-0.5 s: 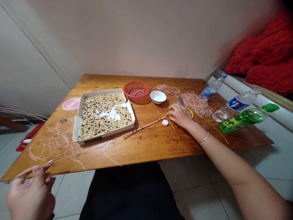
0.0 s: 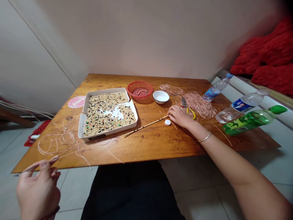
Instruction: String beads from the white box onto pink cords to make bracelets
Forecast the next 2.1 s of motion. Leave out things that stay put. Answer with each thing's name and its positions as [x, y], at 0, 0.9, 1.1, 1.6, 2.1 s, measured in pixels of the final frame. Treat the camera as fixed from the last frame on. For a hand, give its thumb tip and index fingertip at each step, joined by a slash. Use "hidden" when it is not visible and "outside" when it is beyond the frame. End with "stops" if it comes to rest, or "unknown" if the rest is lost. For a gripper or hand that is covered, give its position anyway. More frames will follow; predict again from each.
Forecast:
beaded pink cord: [146, 126] [120, 138] [112, 142] [112, 141] [111, 139]
right hand: [170, 115]/[169, 115] [152, 125]/[151, 125] [147, 129]/[146, 129] [177, 122]/[172, 120] [192, 117]/[192, 115]

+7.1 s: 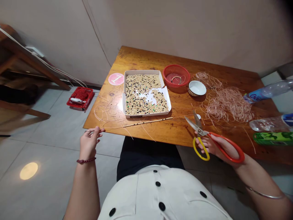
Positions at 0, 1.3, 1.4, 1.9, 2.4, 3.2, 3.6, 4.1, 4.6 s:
red and yellow scissors: [205, 135] [208, 112] [199, 109] [192, 114] [181, 115] [178, 117] [181, 115] [190, 109] [195, 107]
left hand: [100, 126]/[99, 130] [120, 131]/[118, 132] [119, 130]/[116, 132] [118, 130]/[116, 132] [120, 132]/[118, 132] [116, 134]/[115, 133] [116, 134]/[115, 134] [118, 134]/[119, 134] [119, 133]/[118, 133]
right hand: [209, 133]/[199, 138] [202, 111]/[207, 105] [194, 111]/[203, 103] [187, 116]/[193, 108] [181, 117]/[183, 104] [180, 119]/[178, 110] [182, 117]/[183, 107] [191, 113]/[195, 101] [195, 112]/[199, 100]

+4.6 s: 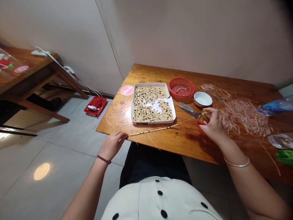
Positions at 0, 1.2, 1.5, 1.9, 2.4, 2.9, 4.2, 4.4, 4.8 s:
red and yellow scissors: [200, 117] [207, 133] [209, 137] [198, 128] [193, 126] [212, 127] [194, 112] [194, 115] [187, 115]
left hand: [127, 137]/[126, 137] [125, 137]/[126, 136] [126, 137]/[126, 136] [125, 136]/[125, 135] [124, 137]/[124, 135] [124, 135]/[123, 134] [122, 137]/[120, 138] stops

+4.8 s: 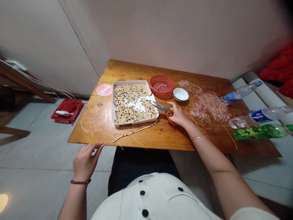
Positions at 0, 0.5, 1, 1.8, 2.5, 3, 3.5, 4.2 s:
beaded pink cord: [136, 131] [136, 132] [135, 132] [152, 129] [153, 128] [156, 125] [151, 127] [152, 130]
red and yellow scissors: [168, 112] [164, 110] [172, 111] [201, 110] [199, 111] [191, 116] [183, 118] [188, 117]
left hand: [104, 146]/[101, 147] [102, 149]/[100, 149] [103, 148]/[102, 149] [124, 140]/[123, 141] [129, 130]/[128, 132] [130, 129]/[127, 130] [126, 132]/[123, 130] [130, 133]/[129, 132]
right hand: [169, 114]/[168, 103] [165, 112]/[163, 105] [172, 114]/[174, 106] [192, 110]/[207, 106] [192, 112]/[202, 108] [187, 116]/[193, 116] [178, 119]/[184, 118] [182, 120]/[187, 117]

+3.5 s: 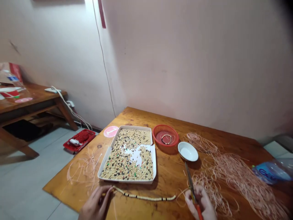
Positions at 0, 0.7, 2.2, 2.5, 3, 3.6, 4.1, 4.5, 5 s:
beaded pink cord: [144, 198] [145, 203] [150, 197] [149, 198] [153, 217] [149, 219] [151, 215] stops
red and yellow scissors: [194, 197] [201, 198] [209, 204] [218, 211] outside outside outside outside outside
left hand: [112, 194]/[111, 189] [115, 198]/[115, 196] [122, 195]/[120, 193] stops
right hand: [184, 196]/[195, 196] [191, 199]/[200, 195] [202, 204]/[205, 202] [207, 212]/[217, 206] outside outside outside outside outside

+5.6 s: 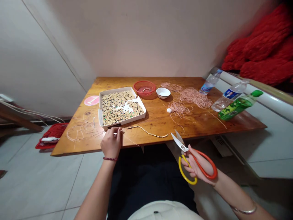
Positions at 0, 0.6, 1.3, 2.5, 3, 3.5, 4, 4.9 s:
red and yellow scissors: [188, 153] [184, 153] [183, 153] [183, 153] [183, 152] [193, 134] [181, 115] [181, 115]
right hand: [189, 146]/[186, 159] [184, 148]/[185, 163] [182, 150]/[185, 165] [180, 149]/[184, 165] [181, 147]/[185, 165] [187, 135]/[192, 140] [173, 130]/[170, 128] [168, 124]/[170, 124]

